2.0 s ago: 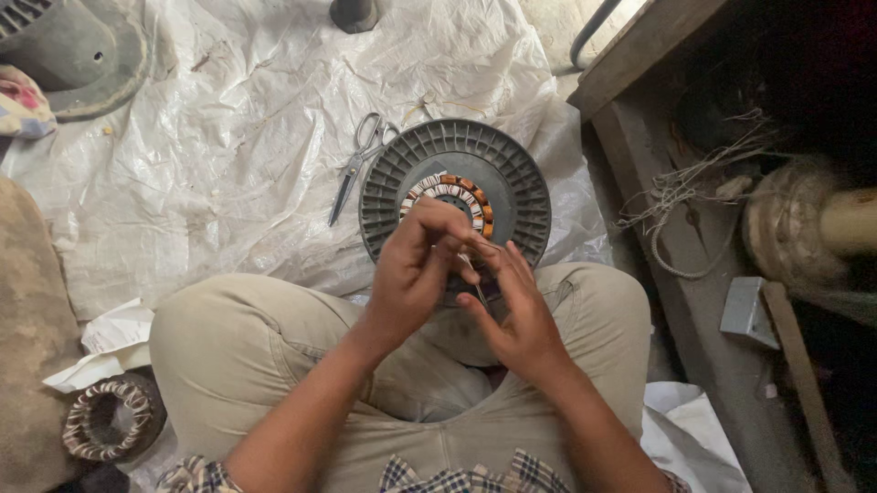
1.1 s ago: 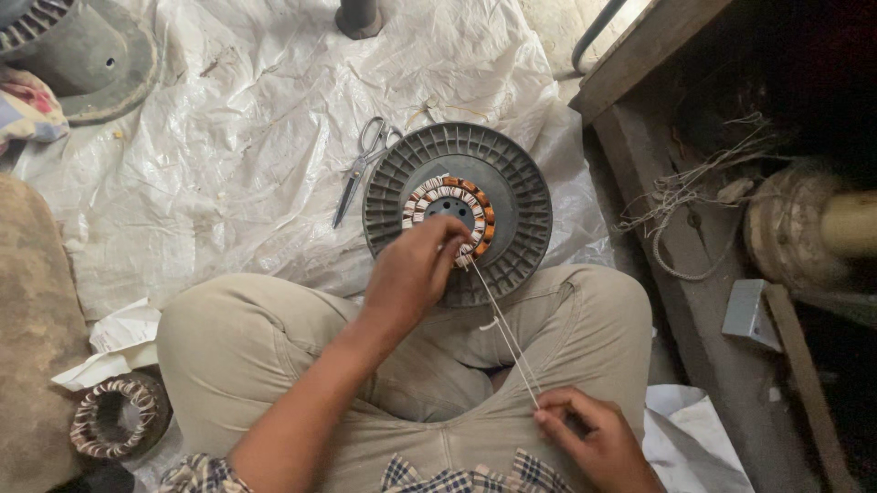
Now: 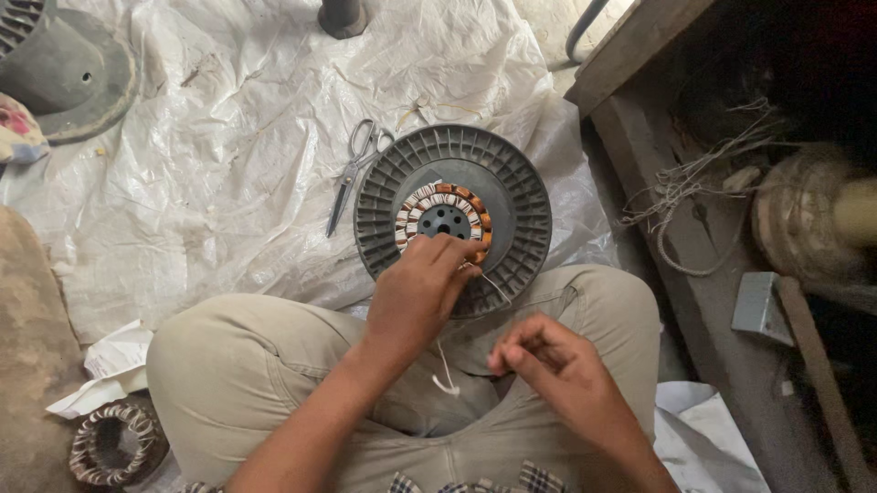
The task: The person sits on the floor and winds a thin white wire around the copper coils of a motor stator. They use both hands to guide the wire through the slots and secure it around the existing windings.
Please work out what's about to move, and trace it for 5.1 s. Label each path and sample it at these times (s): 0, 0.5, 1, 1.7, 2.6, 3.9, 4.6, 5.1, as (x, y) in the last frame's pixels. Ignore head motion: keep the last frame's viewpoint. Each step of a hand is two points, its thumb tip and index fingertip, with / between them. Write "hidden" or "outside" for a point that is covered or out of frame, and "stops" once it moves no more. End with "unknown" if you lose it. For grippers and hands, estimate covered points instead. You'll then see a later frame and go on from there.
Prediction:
thin white string: (496, 293) (530, 357) (491, 329) (490, 332) (490, 330) (474, 359) (588, 364) (531, 306)
left hand: (475, 275)/(476, 250) (460, 279)/(469, 264) (470, 283)/(465, 255) (465, 266)/(464, 254) (465, 264)/(463, 256) (441, 278)/(443, 270) (462, 278)/(474, 264) (469, 274)/(481, 260)
right hand: (512, 353)/(510, 355) (599, 328)/(599, 334) (519, 280)/(522, 278) (518, 282)/(518, 283) (514, 276)/(510, 282) (511, 356)/(486, 308) outside/(833, 424) (588, 304)/(577, 290)

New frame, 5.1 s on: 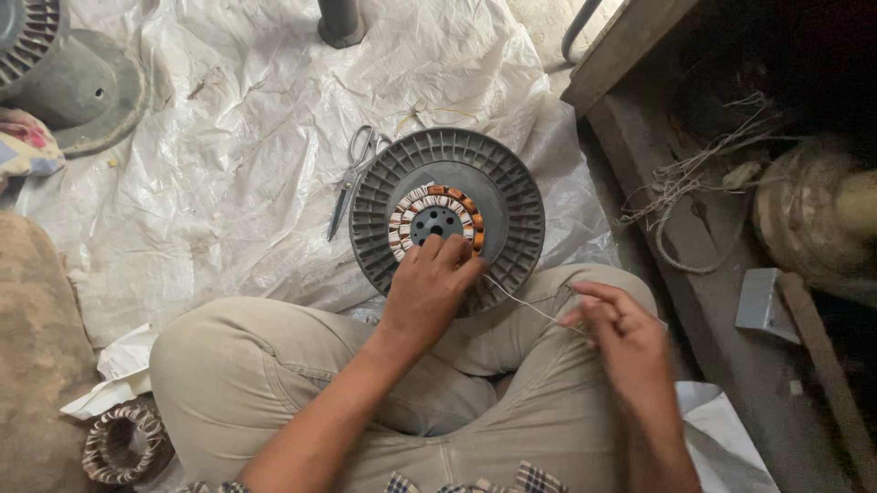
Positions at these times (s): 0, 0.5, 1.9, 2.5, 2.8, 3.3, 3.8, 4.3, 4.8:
thin white string: (532, 307) (500, 292) (492, 285) (494, 286) (489, 290) (486, 293) (488, 304) stops
left hand: (467, 275)/(479, 261) (474, 292)/(460, 235) (461, 265)/(459, 256) stops
right hand: (587, 303)/(578, 290) (525, 290)/(516, 287) (510, 289)/(501, 294) (508, 285)/(514, 295) (502, 289)/(498, 299) (497, 291)/(493, 301) (509, 290)/(500, 303) (505, 293)/(497, 307) (502, 288)/(505, 289)

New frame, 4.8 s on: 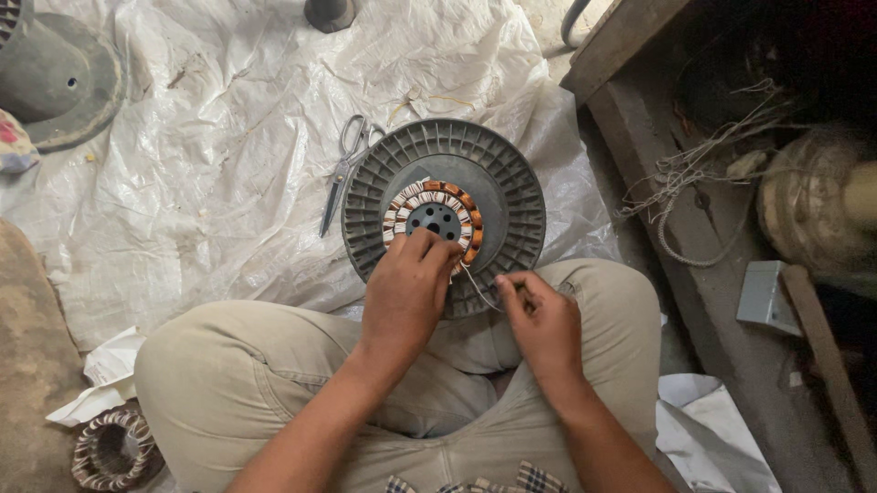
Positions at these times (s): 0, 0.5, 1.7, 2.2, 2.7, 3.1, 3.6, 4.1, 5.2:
left hand: (458, 261)/(457, 251) (457, 263)/(455, 251) (460, 261)/(455, 252) (487, 281)/(485, 270) (478, 271)/(457, 272) (473, 265)/(461, 266) (464, 262)/(456, 268) (462, 255)/(461, 254) (467, 252)/(469, 251)
right hand: (501, 283)/(504, 283) (498, 280)/(508, 281) (518, 278)/(526, 276) (498, 295)/(501, 296) (497, 302)/(501, 301) (509, 297)/(514, 290) (493, 313)/(501, 302) (518, 292)/(525, 287) (499, 302)/(508, 292)

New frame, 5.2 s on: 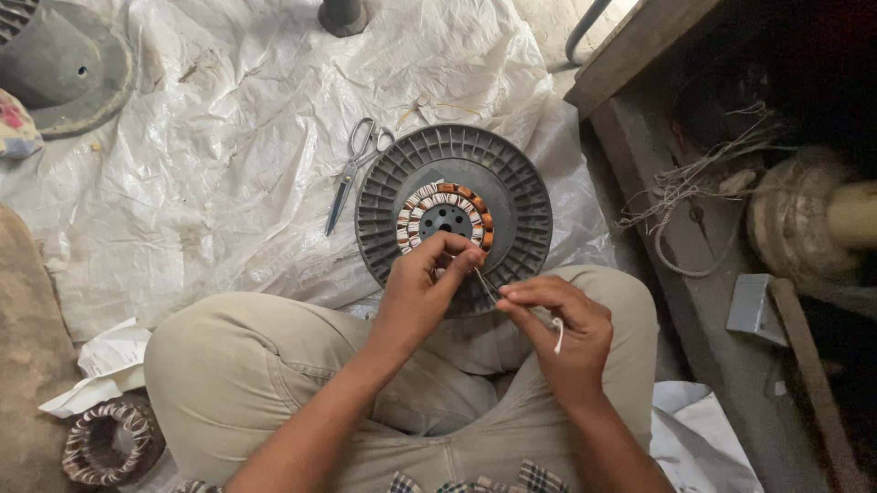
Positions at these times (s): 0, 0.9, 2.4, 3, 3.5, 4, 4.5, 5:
thin white string: (489, 290) (502, 309) (489, 288) (492, 293) (561, 322) (576, 343) (616, 362) (601, 362)
left hand: (473, 255)/(474, 254) (462, 245)/(460, 241) (479, 256)/(478, 250) (465, 258)/(454, 244) (463, 292)/(469, 258) (477, 273)/(475, 258) (481, 266)/(475, 251) (472, 278)/(482, 273)
right hand: (503, 305)/(513, 295) (535, 268)/(539, 260) (505, 303)/(502, 293) (511, 313)/(516, 257) (712, 348)/(679, 358) (776, 421)/(745, 426) (860, 438)/(823, 428) (798, 379)/(765, 373)

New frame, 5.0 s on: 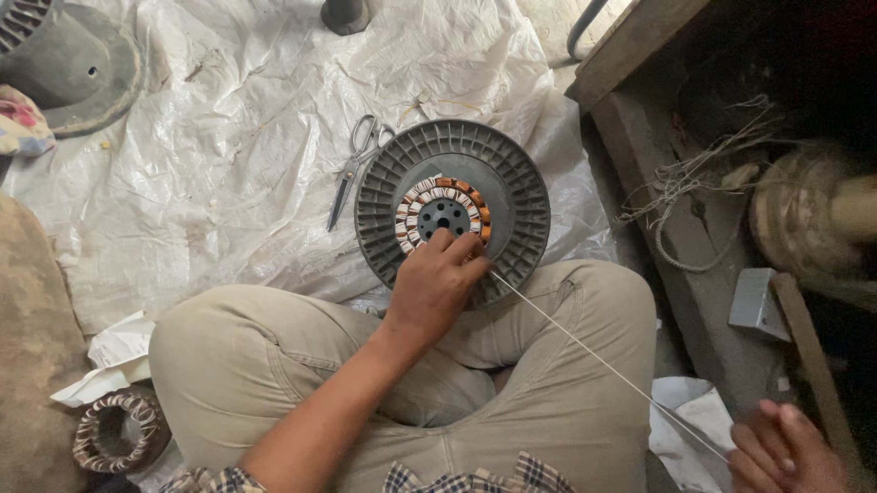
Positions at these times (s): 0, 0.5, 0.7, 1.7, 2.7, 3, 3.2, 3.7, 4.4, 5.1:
thin white string: (603, 357) (496, 283) (495, 287) (488, 274) stops
left hand: (472, 273)/(482, 267) (474, 274)/(483, 251) (476, 272)/(480, 250) (463, 256)/(465, 239) (463, 264)/(471, 248) (463, 263)/(464, 248) (462, 276)/(468, 260) (448, 303)/(470, 275) (454, 292)/(470, 273) (456, 242)/(456, 235)
right hand: (802, 375)/(768, 369) (528, 273)/(516, 272) (524, 278)/(513, 279) (507, 281)/(511, 271) (497, 279)/(496, 294) (501, 281)/(492, 286) (509, 278)/(498, 287) (509, 284)/(502, 292) (495, 281)/(485, 274) (486, 280)/(483, 265)

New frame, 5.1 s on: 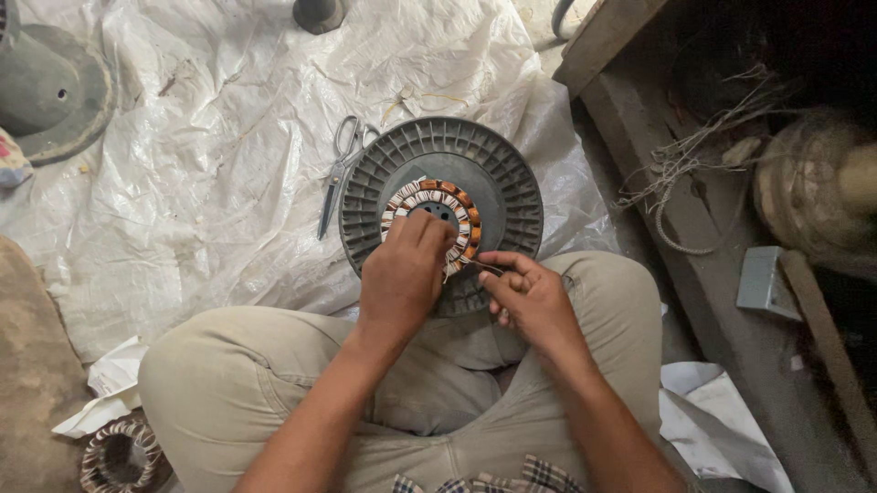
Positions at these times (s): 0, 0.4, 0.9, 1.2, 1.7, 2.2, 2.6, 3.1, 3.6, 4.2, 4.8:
thin white string: (484, 266) (504, 277) (474, 282) (560, 339) (607, 327) (516, 291) (497, 282) (492, 278) (486, 272) stops
left hand: (449, 242)/(448, 236) (362, 203)/(376, 201) (373, 244)/(386, 239) (455, 254)/(451, 238) (469, 263)/(470, 253) (460, 278)/(477, 262) (464, 259)/(464, 246) (455, 255)/(456, 240) stops
right hand: (484, 277)/(481, 261) (540, 288)/(530, 265) (500, 318)/(480, 318) (819, 371)/(779, 416) (841, 366)/(806, 342) (564, 273)/(548, 269) (534, 280)/(520, 277) (535, 279)/(518, 276) (505, 272)/(501, 267) stops

